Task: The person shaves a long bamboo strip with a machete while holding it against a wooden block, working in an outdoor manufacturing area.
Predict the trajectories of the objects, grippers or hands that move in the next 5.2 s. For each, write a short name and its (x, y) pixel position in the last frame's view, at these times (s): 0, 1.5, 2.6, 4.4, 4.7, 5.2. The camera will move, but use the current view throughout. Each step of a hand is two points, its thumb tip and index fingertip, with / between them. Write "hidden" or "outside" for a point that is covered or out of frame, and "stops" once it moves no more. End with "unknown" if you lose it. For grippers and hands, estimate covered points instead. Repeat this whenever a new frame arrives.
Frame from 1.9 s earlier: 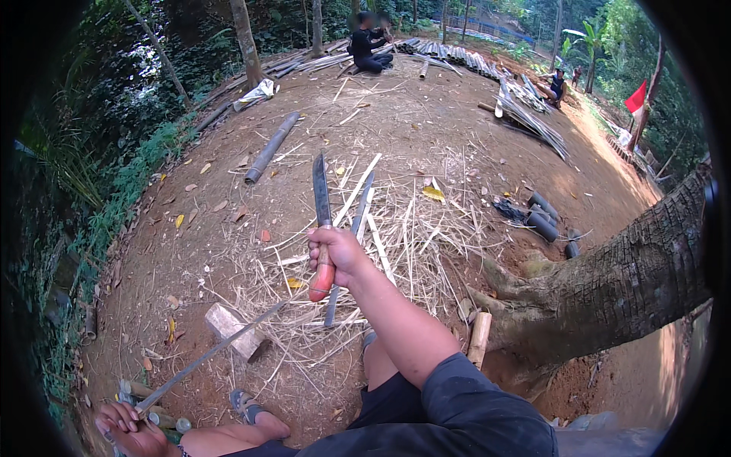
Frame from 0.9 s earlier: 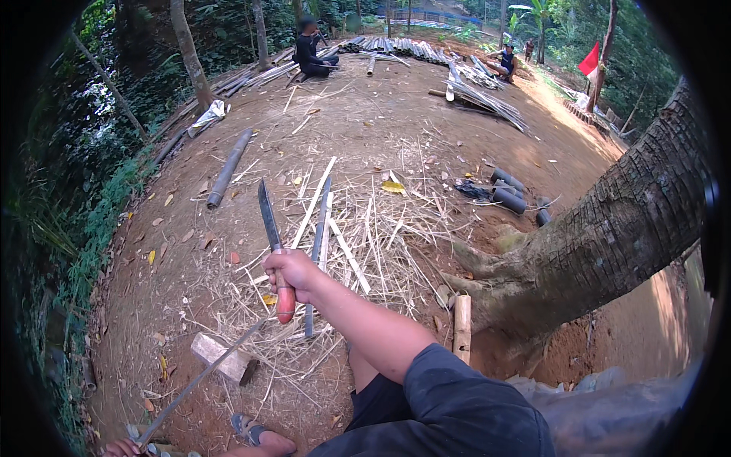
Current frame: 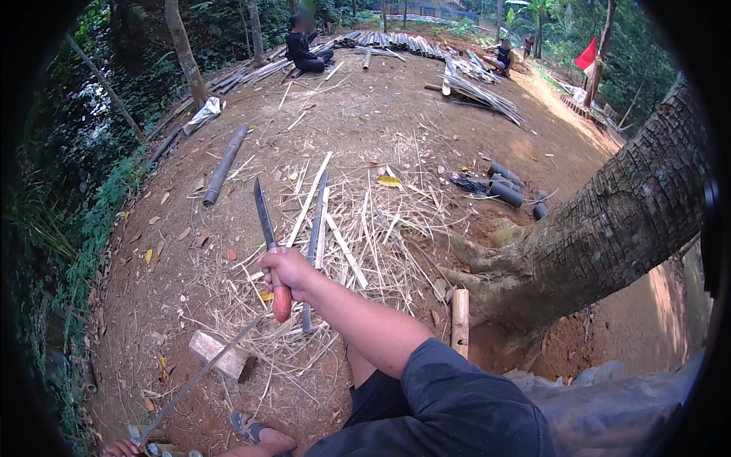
machete with orange handle: (271, 242) (366, 212) (314, 245) (241, 385) (253, 366) (215, 385)
long bamboo strip: (201, 371) (203, 368) (201, 370) (189, 426) (190, 418) (184, 408)
left hand: outside/(118, 456) outside/(120, 456) outside outside outside unknown
right hand: (260, 262)/(262, 263) (351, 222)/(352, 223) (302, 265)/(307, 267) (270, 403)/(268, 394) (276, 391)/(275, 385) (255, 388)/(250, 381)

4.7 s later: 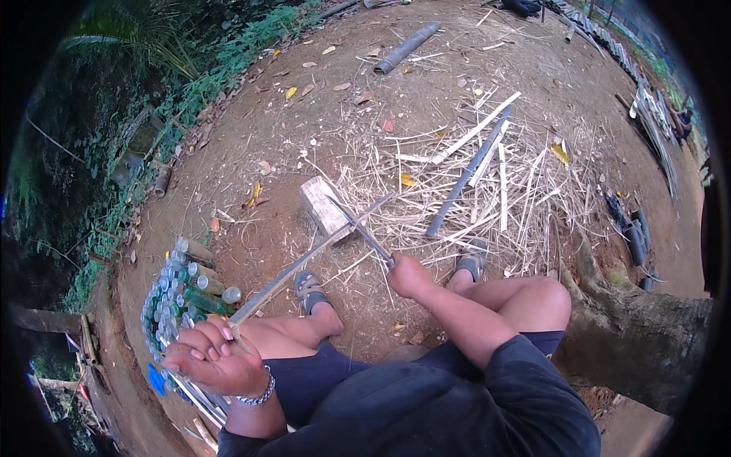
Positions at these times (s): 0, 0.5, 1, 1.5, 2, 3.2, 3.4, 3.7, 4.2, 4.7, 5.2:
machete with orange handle: (371, 240) (314, 239) (331, 238) (407, 218) (372, 220) (290, 269) (345, 225) (366, 216) (333, 220) (402, 215) (386, 235)
long bamboo strip: (297, 266) (283, 250) (276, 234) (275, 231) (265, 225) (277, 237) (279, 233) (285, 226) (279, 227) (283, 219) (271, 218)
left hand: (162, 365)/(198, 362) (133, 339)/(166, 342) (111, 297)/(139, 306) (96, 268)/(118, 284) (108, 288)/(128, 271) (127, 326)/(159, 314) (124, 316)/(157, 305) (125, 309)/(157, 300) (109, 288)/(134, 287) (101, 256)/(125, 264) (111, 290)/(135, 258)
right hand: (379, 277)/(380, 270) (355, 262)/(354, 253) (372, 249)/(371, 243) (408, 238)/(412, 237) (373, 242)/(376, 240) (340, 273)/(341, 263) (358, 257)/(360, 250) (375, 247)/(376, 242) (362, 235)/(364, 231) (405, 234)/(407, 235) (372, 248)/(374, 250)

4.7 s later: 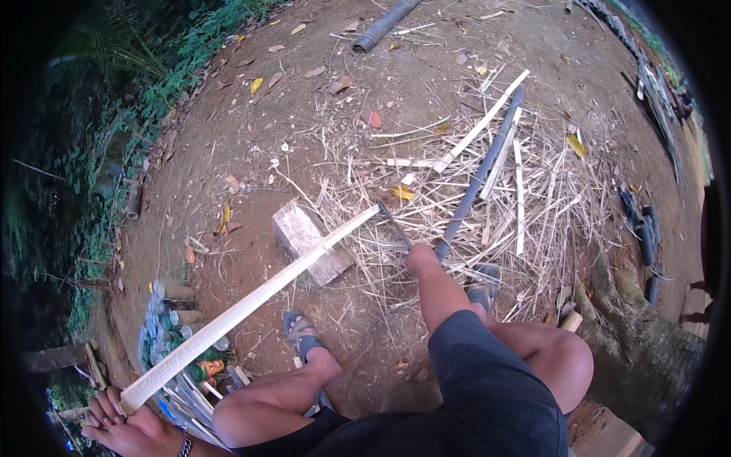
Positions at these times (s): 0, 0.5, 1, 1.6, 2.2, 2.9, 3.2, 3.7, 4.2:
machete with orange handle: (402, 234) (385, 276) (324, 300) (269, 364) (332, 293) (395, 247) (408, 237) (304, 272) (275, 311)
long bamboo strip: (251, 303) (229, 346) (254, 404) (249, 423) (244, 396) (252, 330) (251, 297) (238, 314) (238, 349)
left hand: (82, 420)/(104, 424) outside/(110, 426) outside outside outside outside/(122, 443) (84, 440)/(93, 405) unknown
right hand: (407, 259)/(409, 258) (370, 292)/(371, 294) (348, 340)/(349, 330) (329, 383)/(329, 367) (367, 329)/(369, 317) (396, 273)/(399, 267) (401, 265)/(405, 264) (335, 308)/(339, 297) (331, 313)/(330, 302)

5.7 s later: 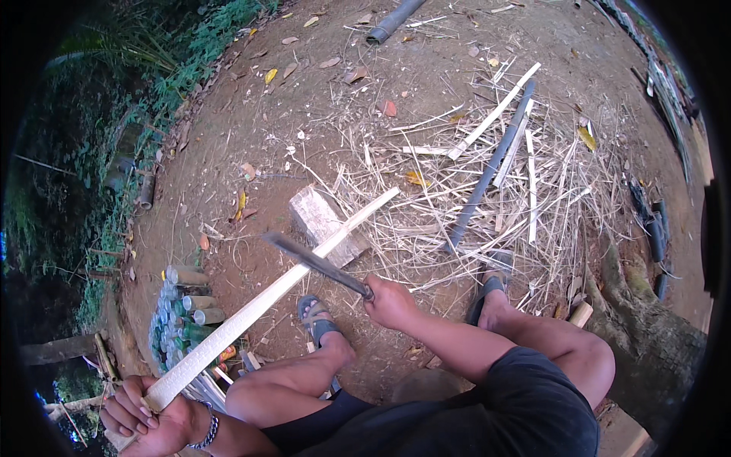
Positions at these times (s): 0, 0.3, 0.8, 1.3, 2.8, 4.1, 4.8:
machete with orange handle: (338, 275) (318, 282) (371, 242) (355, 247) (417, 220) (399, 237) (265, 326)
long bamboo strip: (272, 295) (269, 296) (267, 295) (267, 293) (270, 276) (188, 397) (201, 436)
left hand: outside/(130, 431) (115, 456)/(127, 425) (114, 453)/(127, 420) (112, 447)/(124, 413) (97, 393)/(110, 363) unknown
right hand: (373, 296)/(377, 285) (361, 296)/(364, 284) (387, 275)/(390, 267) (383, 274)/(385, 266) (428, 245)/(429, 242) (395, 275)/(401, 261) (313, 355)/(311, 341)

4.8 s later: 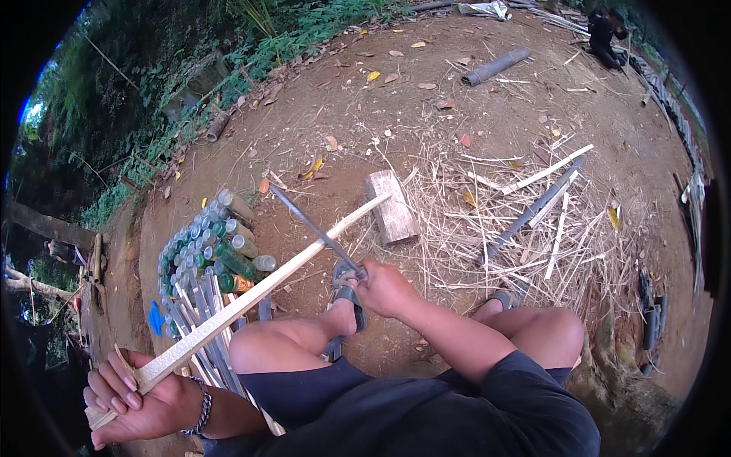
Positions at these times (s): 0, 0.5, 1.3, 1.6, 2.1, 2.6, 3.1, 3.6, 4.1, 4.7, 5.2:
machete with orange handle: (335, 246) (272, 308) (306, 275) (359, 240) (370, 226) (386, 222) (411, 226) (323, 243) (337, 229) (395, 217) (409, 218)
long bamboo strip: (254, 295) (249, 314) (258, 297) (257, 282) (263, 261) (251, 259) (258, 247) (253, 266) (264, 271) (262, 251) (269, 241)
right hand: (365, 284)/(368, 273) (335, 322)/(335, 307) (365, 288)/(364, 278) (388, 271)/(390, 264) (390, 254)/(389, 246) (409, 243)/(410, 239) (414, 250)/(417, 249) (361, 279)/(362, 271) (369, 263)/(370, 253) (405, 241)/(406, 236) (410, 246)/(412, 243)

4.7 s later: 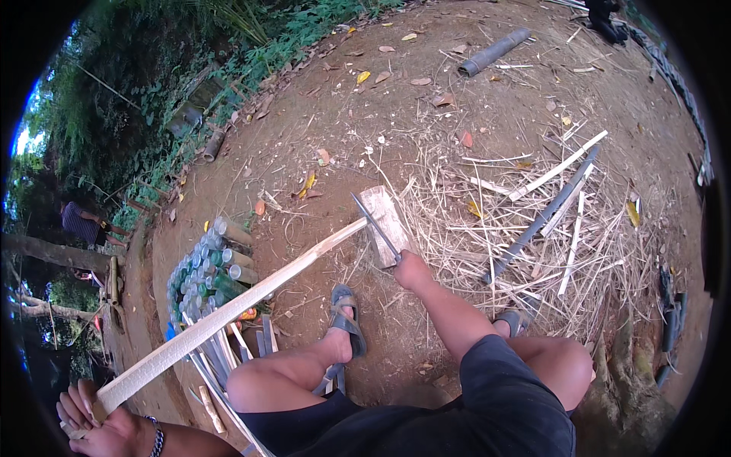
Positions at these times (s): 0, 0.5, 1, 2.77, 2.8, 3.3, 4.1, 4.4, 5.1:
machete with orange handle: (387, 241) (405, 237) (331, 262) (228, 363) (237, 357) (284, 317) (312, 293) (322, 280) (413, 238)
long bamboo strip: (234, 308) (241, 297) (243, 309) (229, 357) (228, 356) (227, 359) (226, 354) (230, 346) (249, 311)
right hand: (398, 267)/(401, 260) (407, 269)/(410, 264) (366, 289)/(369, 278) (283, 382)/(286, 369) (291, 378)/(293, 364) (334, 345)/(336, 331) (359, 319)/(361, 308) (363, 308)/(365, 297) (417, 265)/(424, 262)

